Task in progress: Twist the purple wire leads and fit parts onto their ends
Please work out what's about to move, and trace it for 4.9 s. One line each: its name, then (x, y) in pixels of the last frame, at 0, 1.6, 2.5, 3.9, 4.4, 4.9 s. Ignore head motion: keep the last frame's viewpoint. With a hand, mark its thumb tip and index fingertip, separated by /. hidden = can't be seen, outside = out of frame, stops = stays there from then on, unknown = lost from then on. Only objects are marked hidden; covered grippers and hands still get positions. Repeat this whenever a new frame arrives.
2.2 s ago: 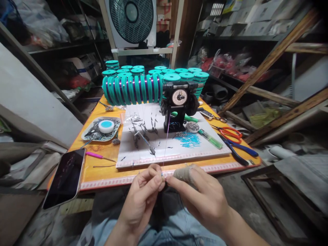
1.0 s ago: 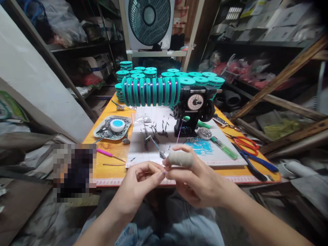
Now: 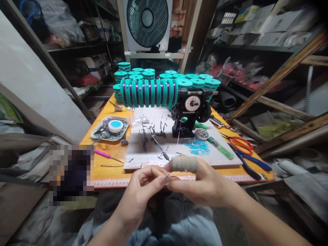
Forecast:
left hand: (169, 175)/(165, 187) (168, 174)/(162, 189) (168, 176)/(168, 188) (169, 178)/(166, 190) (161, 182)/(170, 182) (155, 177)/(160, 184)
right hand: (174, 184)/(167, 183) (174, 186)/(170, 187) (171, 189)/(169, 189) (173, 186)/(171, 186) (164, 164)/(160, 169) (170, 177)/(160, 174)

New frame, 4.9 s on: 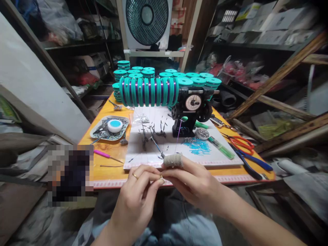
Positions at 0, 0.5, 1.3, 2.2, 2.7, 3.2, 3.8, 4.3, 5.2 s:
thin purple wire lead with small metal end fitting: (162, 178) (165, 175) (168, 170) (168, 174) (168, 174) (166, 174) (170, 174) (167, 172) (164, 173)
left hand: (156, 178)/(161, 184) (150, 169)/(152, 169) (171, 162)/(168, 168) (169, 170)/(163, 160) (167, 173)/(161, 163) (157, 174)/(163, 163) (172, 165)/(162, 158) (164, 167)/(165, 156) (150, 182)/(155, 168)
right hand: (171, 178)/(160, 175) (175, 176)/(169, 175) (177, 177)/(171, 175) (173, 175)/(170, 174) (172, 175)/(170, 174) (173, 176)/(169, 175) (180, 177)/(173, 175) (175, 174)/(170, 176) (175, 172)/(169, 174)

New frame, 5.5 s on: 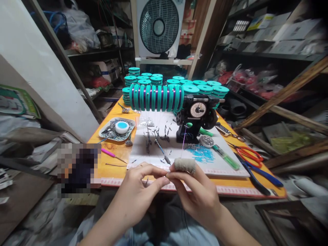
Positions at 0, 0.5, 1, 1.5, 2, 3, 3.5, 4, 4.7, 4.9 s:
thin purple wire lead with small metal end fitting: (167, 176) (169, 176) (170, 182) (167, 175) (164, 169) (162, 176) (166, 179) (158, 182) (150, 182) (149, 183)
left hand: (167, 177)/(170, 177) (170, 179)/(168, 187) (170, 181)/(169, 191) (160, 180)/(169, 185) (158, 183)/(168, 184) (160, 177)/(161, 187) (157, 177)/(160, 180) (160, 173)/(159, 175) (149, 176)/(147, 173) (145, 173)/(146, 171)
right hand: (176, 177)/(167, 177) (182, 181)/(172, 174) (180, 191)/(170, 188) (175, 174)/(163, 174) (165, 163)/(160, 169) (170, 180)/(162, 177) (174, 181)/(169, 178) (168, 186)/(161, 184) (157, 187)/(152, 184) (156, 186)/(151, 183)

